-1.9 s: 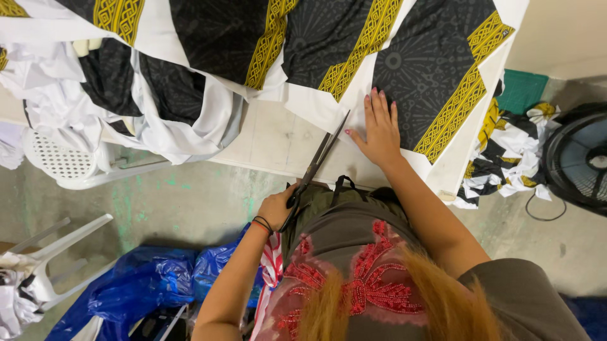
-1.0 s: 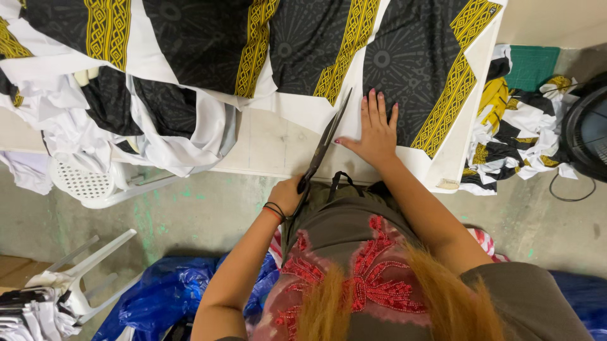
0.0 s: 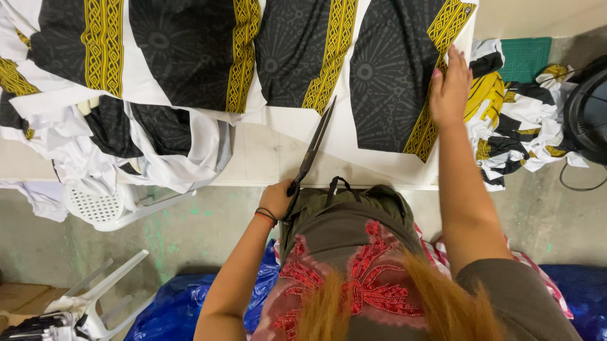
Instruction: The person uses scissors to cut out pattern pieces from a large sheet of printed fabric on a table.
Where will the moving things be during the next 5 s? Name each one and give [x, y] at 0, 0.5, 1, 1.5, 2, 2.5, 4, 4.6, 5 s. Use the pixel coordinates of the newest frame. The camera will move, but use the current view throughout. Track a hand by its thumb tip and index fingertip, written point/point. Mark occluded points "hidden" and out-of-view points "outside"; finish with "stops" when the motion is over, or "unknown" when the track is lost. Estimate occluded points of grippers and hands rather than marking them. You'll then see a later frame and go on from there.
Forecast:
large black-handled scissors: [309, 159] [308, 158] [315, 151] [317, 148] [316, 154] [325, 149] [338, 118] [350, 101] [357, 92]
large white fabric sheet with black and yellow print: [218, 57] [214, 55] [210, 62] [209, 60] [215, 39] stops
left hand: [295, 188]/[294, 182] [297, 194]/[294, 180] [309, 190]/[306, 178] [311, 186]/[309, 172] [311, 192]/[308, 182] [324, 185]/[319, 179] [331, 161]/[327, 155] [337, 144]/[332, 142] [341, 135]/[338, 129]
right hand: [433, 72]/[450, 47] [368, 99]/[393, 59] [347, 135]/[369, 94] [349, 142]/[370, 100] [349, 145]/[371, 102] [349, 148]/[370, 105] [348, 154]/[368, 112] [350, 158]/[370, 117] [350, 164]/[370, 124]

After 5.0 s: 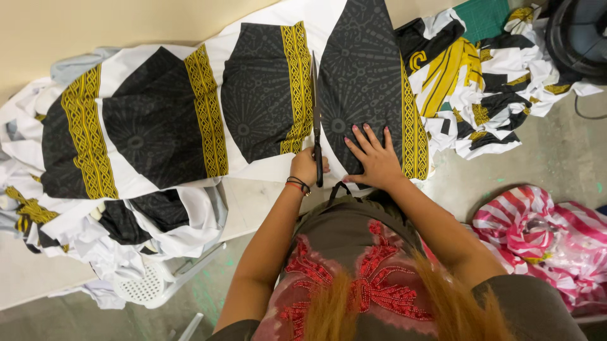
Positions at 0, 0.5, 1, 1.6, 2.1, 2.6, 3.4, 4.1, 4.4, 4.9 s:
large black-handled scissors: [317, 120] [320, 102] [322, 81] [324, 59] [316, 57] [320, 60] [323, 68] [323, 68] [323, 68] [312, 63]
black and yellow fabric piece with one panel: hidden hidden hidden [383, 101] [386, 98] [388, 99] [395, 112] [345, 136] [383, 131] [487, 83]
left hand: [326, 159]/[322, 155] [326, 140]/[324, 138] [328, 120]/[327, 118] [323, 98]/[324, 101] [313, 96]/[307, 97] [318, 101]/[314, 105] [357, 146]/[360, 133] [333, 131]/[339, 126] [343, 140]/[337, 128] [313, 108]/[302, 92]
right hand: [345, 182]/[347, 139] [348, 185]/[351, 146] [350, 187]/[352, 152] [364, 175]/[361, 159] [379, 167]/[373, 155] [377, 164]/[372, 154] [381, 156]/[381, 133] [362, 159]/[364, 126] [391, 139]/[390, 129] [445, 98]/[468, 83]

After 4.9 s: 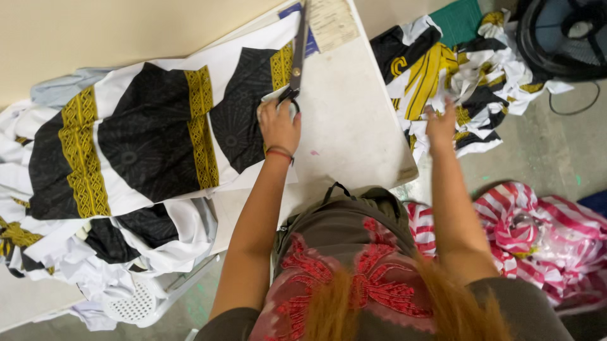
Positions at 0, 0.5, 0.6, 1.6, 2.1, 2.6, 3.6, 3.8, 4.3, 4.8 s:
large black-handled scissors: [296, 73] [319, 101] [317, 124] [281, 166] [275, 150] [274, 153] [275, 158] [274, 148] [299, 213] [308, 220]
large white fabric sheet with black and yellow print: [156, 133] [156, 133] [156, 133] [229, 126] [221, 135] stops
left hand: [299, 116]/[288, 101] [327, 124]/[314, 111] [327, 146]/[317, 133] [297, 189]/[286, 176] [290, 167]/[276, 158] [290, 166]/[276, 159] [284, 173]/[271, 166] [279, 178]/[268, 164] [333, 250]/[319, 233] [342, 249]/[325, 232]
right hand: [426, 104]/[447, 90] [365, 121]/[365, 105] [367, 106]/[367, 91] [423, 95]/[402, 40] [304, 296]/[269, 294] outside [284, 155]/[271, 149] [307, 155]/[296, 132] [337, 185]/[322, 168] [314, 176]/[297, 140]

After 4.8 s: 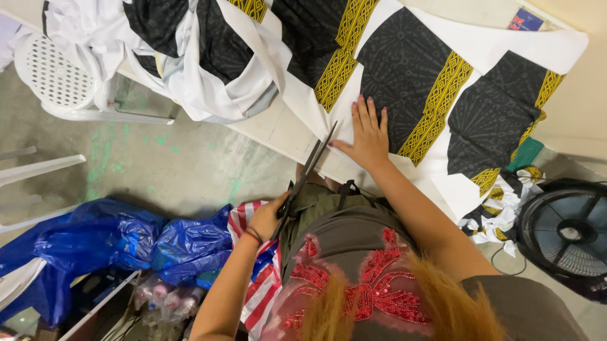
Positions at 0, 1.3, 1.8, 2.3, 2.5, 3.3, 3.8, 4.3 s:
large black-handled scissors: [304, 173] [314, 152] [321, 138] [311, 144] [307, 145] [297, 170] [299, 173] [308, 161]
large white fabric sheet with black and yellow print: [313, 43] [313, 43] [313, 43] [305, 19] [306, 22] [310, 34] [304, 41] [318, 28]
left hand: [287, 215]/[288, 189] [300, 187]/[300, 168] [306, 180]/[302, 159] [300, 184]/[298, 166] [293, 185]/[293, 168] [278, 203]/[276, 189] [282, 205]/[280, 186] [284, 191]/[287, 171]
right hand: [332, 144]/[355, 103] [326, 156]/[353, 113] [322, 162]/[345, 118] [316, 167]/[335, 123] [353, 140]/[362, 115] [443, 57]/[444, 47] [407, 27]/[409, 23] [427, 54]/[452, 32]

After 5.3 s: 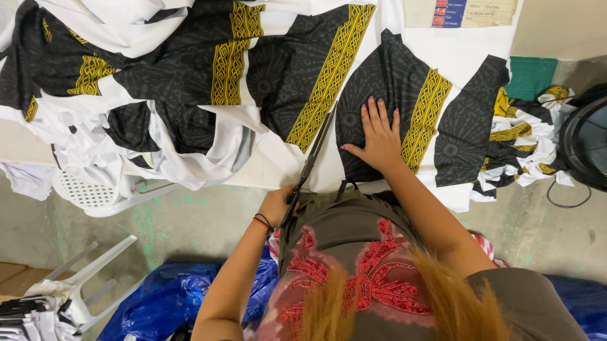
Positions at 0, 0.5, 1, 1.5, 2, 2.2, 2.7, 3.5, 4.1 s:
large black-handled scissors: [308, 166] [314, 159] [322, 148] [329, 136] [335, 128] [331, 133] [336, 128] [347, 113] [353, 94]
left hand: [297, 204]/[297, 188] [303, 193]/[302, 175] [311, 187]/[309, 169] [318, 180]/[316, 160] [326, 172]/[324, 155] [322, 172]/[323, 157] [326, 168]/[326, 152] [340, 158]/[337, 140] [351, 144]/[347, 132]
right hand: [344, 148]/[366, 106] [344, 152]/[365, 109] [345, 155]/[365, 112] [346, 157]/[365, 115] [346, 161]/[365, 118] [346, 162]/[365, 117] [354, 148]/[371, 114] [361, 134]/[391, 92] [359, 147]/[386, 105]

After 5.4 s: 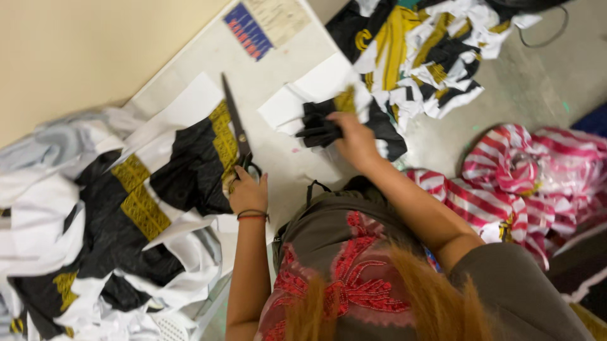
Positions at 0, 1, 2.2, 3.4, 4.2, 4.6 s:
large white fabric sheet with black and yellow print: [142, 194] [142, 194] [142, 194] [142, 217] [130, 107] [126, 87]
black and yellow fabric piece with two panels: [332, 114] [270, 172] [450, 44] hidden hidden hidden
left hand: [263, 172]/[232, 164] [237, 170]/[245, 164] [284, 184]/[277, 172] [234, 194]/[232, 188] [10, 250]/outside outside
right hand: [341, 140]/[333, 119] [306, 166]/[298, 145] [438, 72]/[434, 74] [244, 205]/[221, 193] outside outside

